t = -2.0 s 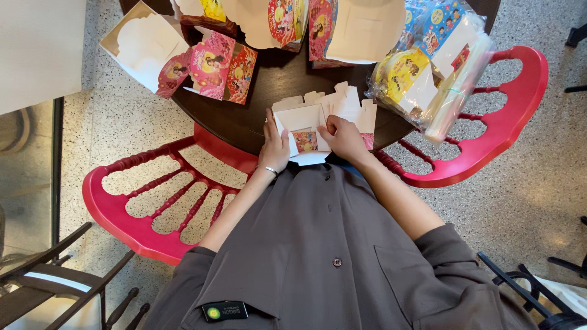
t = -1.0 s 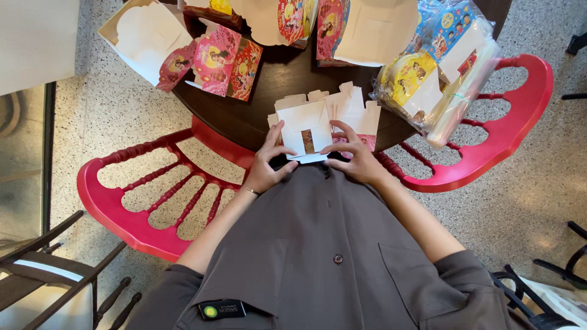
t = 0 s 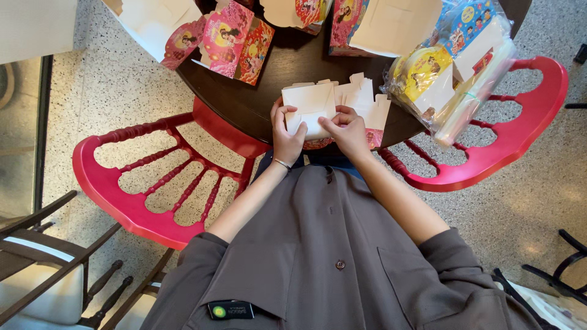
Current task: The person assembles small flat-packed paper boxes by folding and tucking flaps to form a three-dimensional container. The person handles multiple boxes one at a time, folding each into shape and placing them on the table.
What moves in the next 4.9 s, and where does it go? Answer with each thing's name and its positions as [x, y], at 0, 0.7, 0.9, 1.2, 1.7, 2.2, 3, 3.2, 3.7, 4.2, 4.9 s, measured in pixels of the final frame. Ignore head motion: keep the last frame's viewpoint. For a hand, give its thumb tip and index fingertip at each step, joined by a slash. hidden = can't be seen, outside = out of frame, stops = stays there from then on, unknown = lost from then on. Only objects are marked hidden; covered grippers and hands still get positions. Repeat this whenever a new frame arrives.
colorful cartoon-printed paper box: [309, 110] [307, 109] [307, 111] [307, 114] [309, 118] [308, 114] [311, 112] [310, 110] [307, 115] [395, 68] [403, 33]
left hand: [303, 125]/[293, 112] [303, 124]/[290, 104] [302, 123]/[286, 101] [312, 122]/[278, 95] [310, 120]/[277, 95] [312, 122]/[279, 96] [308, 128]/[277, 98] [305, 129]/[281, 102] [296, 129]/[275, 104] [326, 117]/[320, 90] [334, 75]/[324, 59]
right hand: [323, 122]/[330, 131] [316, 119]/[329, 122] [317, 120]/[327, 106] [325, 117]/[334, 92] [322, 122]/[335, 91] [327, 110]/[334, 89] [324, 121]/[339, 92] [322, 122]/[337, 93] [345, 112]/[339, 95] [400, 116]/[398, 105] [378, 85]/[383, 71]

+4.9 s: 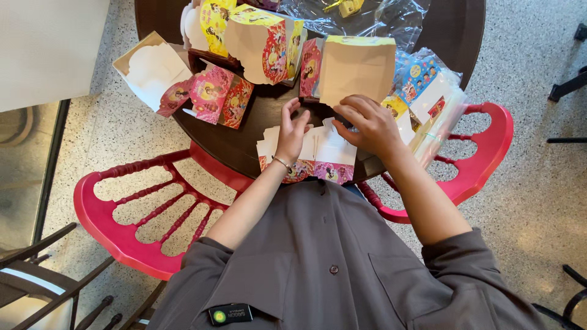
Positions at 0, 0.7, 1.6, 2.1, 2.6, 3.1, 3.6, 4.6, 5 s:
colorful cartoon-printed paper box: [314, 154] [314, 154] [302, 170] [328, 173] [320, 183] [285, 181] [280, 179] [296, 170] [285, 180]
left hand: [306, 113]/[297, 100] [291, 181]/[278, 143] [304, 187]/[295, 153] [317, 184]/[318, 156] [291, 165]/[309, 169] [270, 159]/[280, 163] [263, 153]/[266, 136] [279, 160]/[268, 142] [286, 159]/[285, 130]
right hand: [336, 121]/[337, 109] [324, 173]/[332, 142] [326, 185]/[320, 156] [340, 177]/[350, 160] [339, 163]/[331, 158] [333, 154]/[331, 157] [340, 141]/[331, 145] [324, 156]/[329, 146] [328, 160]/[325, 156]

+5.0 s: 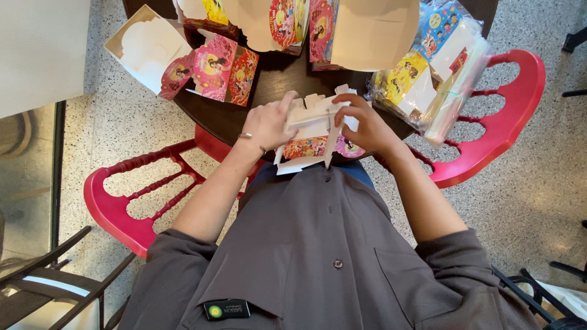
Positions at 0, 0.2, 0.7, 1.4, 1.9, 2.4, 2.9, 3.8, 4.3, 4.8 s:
colorful cartoon-printed paper box: [308, 134] [314, 131] [299, 110] [312, 134] [313, 133] [311, 132] [306, 136] [304, 130] [304, 126] [301, 123]
left hand: [297, 130]/[294, 99] [296, 120]/[299, 98] [283, 137]/[272, 109] [290, 140]/[299, 117] [291, 147]/[295, 136] [302, 116]/[302, 113] [290, 151]/[277, 123] [300, 136]/[272, 108] [302, 131]/[270, 105] [297, 148]/[297, 147]
right hand: [342, 129]/[338, 123] [343, 103]/[346, 78] [331, 118]/[344, 100] [338, 134]/[342, 101] [339, 129]/[328, 126] [319, 114]/[319, 109] [332, 146]/[335, 139] [314, 127]/[333, 132] [322, 123]/[331, 128] [321, 145]/[319, 144]

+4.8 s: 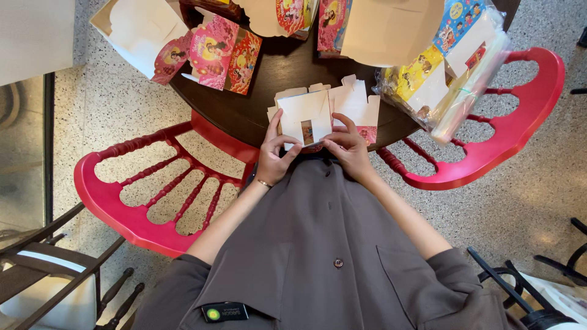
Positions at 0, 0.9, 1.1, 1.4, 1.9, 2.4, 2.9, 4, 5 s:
colorful cartoon-printed paper box: [305, 118] [307, 116] [305, 114] [305, 114] [305, 112] [297, 107] outside [144, 33] [144, 33]
colorful cartoon-printed paper box: [349, 106] [349, 106] [349, 106] [349, 106] [349, 106] [349, 106] [349, 106] [349, 106] [321, 147]
left hand: [300, 145]/[300, 144] [299, 125]/[286, 131] [297, 123]/[275, 108] [297, 119]/[275, 100] [299, 121]/[283, 103] [283, 135]/[267, 107] [97, 58]/[70, 39] [136, 109]/[156, 103] [290, 126]/[291, 117]
right hand: [325, 143]/[323, 141] [319, 127]/[326, 135] [318, 123]/[331, 134] [318, 114]/[333, 120] [320, 121]/[332, 97] [328, 133]/[336, 99] [160, 32]/outside [296, 115]/[292, 102] [359, 137]/[359, 131]

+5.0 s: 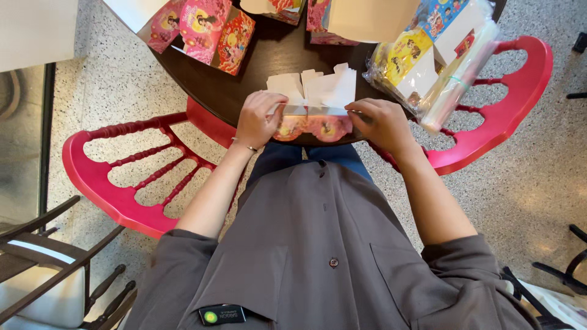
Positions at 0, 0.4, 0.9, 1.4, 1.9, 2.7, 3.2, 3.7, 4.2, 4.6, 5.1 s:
colorful cartoon-printed paper box: [312, 119] [311, 104] [298, 98] [288, 98] [303, 105] [299, 112] [304, 108] [315, 107] [312, 113] stops
left hand: [283, 107]/[284, 96] [293, 105]/[287, 96] [280, 101]/[279, 92] [276, 97]/[271, 73] [279, 94]/[283, 60] [276, 125]/[274, 113] [255, 108]/[273, 93] [305, 92]/[296, 62] [284, 103]/[286, 69] [290, 117]/[299, 104] [304, 92]/[305, 86]
right hand: [351, 114]/[351, 109] [344, 101]/[348, 99] [336, 95]/[347, 78] [293, 100]/[291, 58] [319, 90]/[303, 72] [341, 129]/[336, 124] [335, 97]/[343, 64] [332, 132]/[353, 101] [339, 105]/[341, 92] [337, 107]/[332, 105] [327, 96]/[326, 90]

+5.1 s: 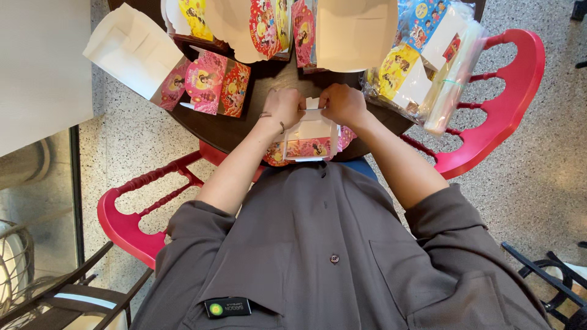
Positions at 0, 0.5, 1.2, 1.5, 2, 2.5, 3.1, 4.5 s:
colorful cartoon-printed paper box: [310, 134] [309, 137] [304, 128] stops
left hand: [302, 114]/[302, 108] [290, 144]/[283, 123] [289, 128]/[277, 108] [292, 126]/[276, 108] [292, 124]/[278, 109] [297, 150]/[296, 153] [297, 134]/[290, 146] [296, 134]/[276, 115]
right hand: [323, 114]/[322, 109] [332, 147]/[334, 145] [321, 126]/[325, 139] [316, 129]/[332, 141] [327, 121]/[331, 133] [322, 153]/[322, 150] [315, 135]/[324, 146] [316, 128]/[327, 104]

